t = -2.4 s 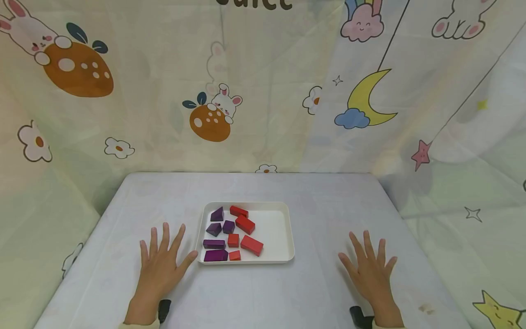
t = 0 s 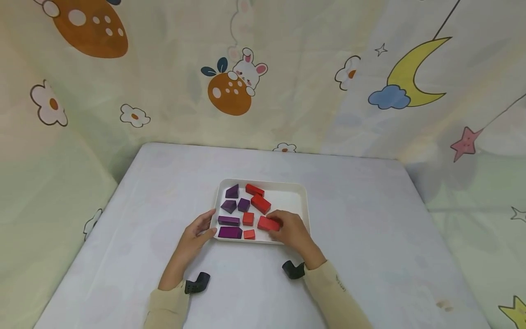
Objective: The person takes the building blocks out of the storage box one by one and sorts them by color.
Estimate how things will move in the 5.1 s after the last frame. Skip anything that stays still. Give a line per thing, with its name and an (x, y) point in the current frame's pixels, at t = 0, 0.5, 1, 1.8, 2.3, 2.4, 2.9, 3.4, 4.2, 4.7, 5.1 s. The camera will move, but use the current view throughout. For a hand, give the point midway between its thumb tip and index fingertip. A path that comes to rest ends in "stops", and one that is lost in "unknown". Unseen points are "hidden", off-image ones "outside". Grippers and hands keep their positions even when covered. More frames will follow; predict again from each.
red arch block: (269, 224) (295, 208) (321, 194) stops
thick red rectangular block: (261, 204) (261, 204) (261, 204) (261, 204) (261, 204) (261, 204) (261, 204) (262, 204) (319, 203) (344, 197) (344, 199)
left hand: (215, 221) (216, 222) (216, 222) (215, 210) (218, 200) stops
right hand: (270, 227) (297, 209) (324, 195) (326, 196) (307, 190) (299, 192) (269, 203) (266, 207) (327, 205) (352, 198) (352, 200)

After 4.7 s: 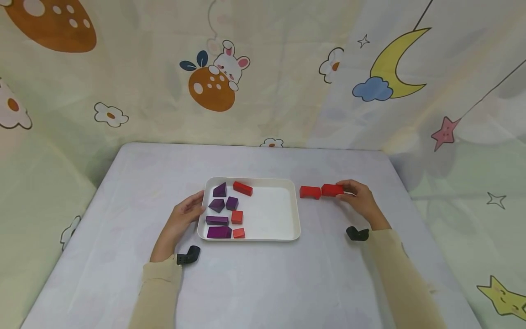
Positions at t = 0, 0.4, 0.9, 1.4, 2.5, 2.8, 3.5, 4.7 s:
small red block: (239, 233) (239, 233) (239, 233) (239, 233) (241, 230) (264, 218) (338, 200) (348, 193)
right hand: (340, 191) (339, 193) (337, 189) (288, 208) (246, 230) (268, 218) (345, 200) (349, 187)

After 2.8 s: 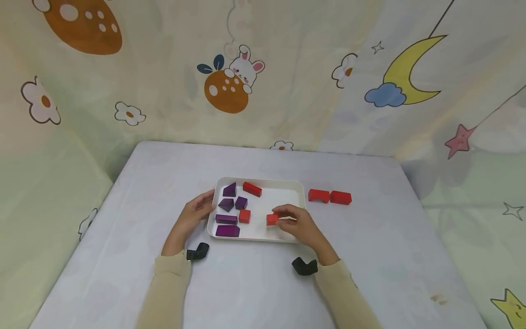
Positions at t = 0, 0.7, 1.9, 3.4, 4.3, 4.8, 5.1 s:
small red block: (272, 219) (347, 204) (358, 198) stops
red cube: (244, 216) (244, 216) (244, 216) (244, 216) (281, 207) (331, 199) (352, 194)
right hand: (277, 219) (354, 205) (358, 192) (247, 218) (283, 206) (335, 198) (358, 192)

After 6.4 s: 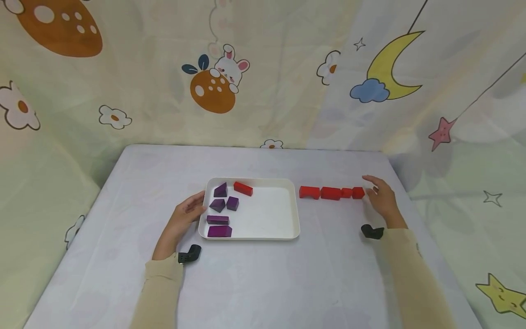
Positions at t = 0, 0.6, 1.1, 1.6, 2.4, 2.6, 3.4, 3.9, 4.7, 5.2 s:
thin red rectangular block: (243, 188) (243, 188) (243, 188) (243, 187) (256, 183) (265, 180) (334, 183) (371, 186) (375, 194) (374, 194)
right hand: (367, 184) (321, 173) (273, 179) (249, 190) (263, 182) (273, 180) (345, 182) (382, 185) (386, 193) (372, 188)

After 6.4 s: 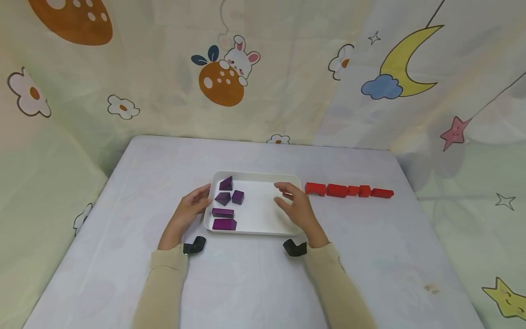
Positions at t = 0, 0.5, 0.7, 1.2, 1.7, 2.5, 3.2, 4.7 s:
purple cube: (238, 196) (238, 196) (238, 196) (242, 195) (287, 192) (309, 200) stops
right hand: (277, 193) (247, 196) (242, 197) (244, 196) (290, 192) (313, 200) (311, 200) (229, 213)

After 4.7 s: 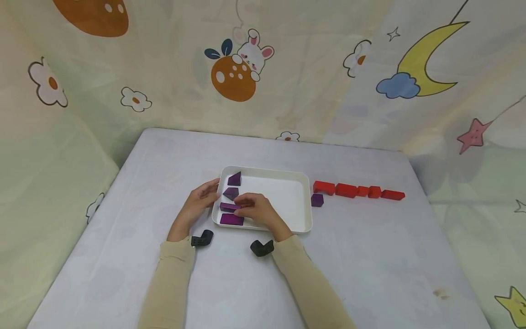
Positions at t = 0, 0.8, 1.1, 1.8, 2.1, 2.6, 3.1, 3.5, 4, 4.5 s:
thin purple rectangular block: (230, 207) (252, 199) (277, 196) (333, 197) (336, 199) stops
right hand: (236, 208) (260, 198) (286, 194) (340, 195) (346, 198) (345, 200) (328, 199) (299, 203) (260, 213) (242, 219)

